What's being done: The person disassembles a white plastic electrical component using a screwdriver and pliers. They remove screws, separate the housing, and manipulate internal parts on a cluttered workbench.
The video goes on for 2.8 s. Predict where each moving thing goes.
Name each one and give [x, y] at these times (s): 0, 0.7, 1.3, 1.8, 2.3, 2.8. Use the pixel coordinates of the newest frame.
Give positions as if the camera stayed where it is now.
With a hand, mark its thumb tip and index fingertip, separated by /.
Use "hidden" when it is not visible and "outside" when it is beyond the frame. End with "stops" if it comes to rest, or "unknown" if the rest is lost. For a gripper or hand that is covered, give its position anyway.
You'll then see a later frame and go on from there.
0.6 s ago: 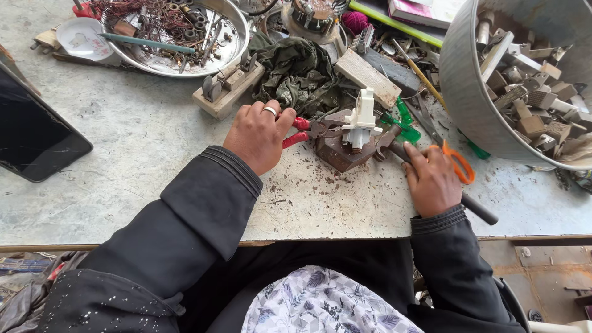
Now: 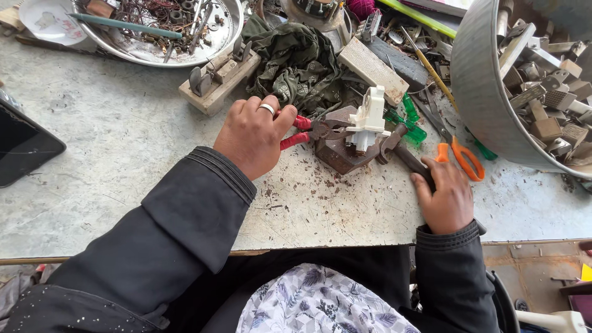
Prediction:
dark-handled hammer: [416, 166] [495, 199] [472, 149] [590, 221] [437, 163] [411, 166]
red-handled pliers: [303, 130] [302, 128] [302, 126] [300, 125] [302, 123] [292, 117]
white plastic electrical component: [369, 119] [366, 115] [366, 114] [365, 113] [364, 109] [367, 74]
right hand: [412, 174]/[423, 159] [482, 216]/[472, 188] [442, 174]/[443, 168] [530, 190]/[503, 175] [430, 172]/[446, 172] [409, 174]/[420, 162]

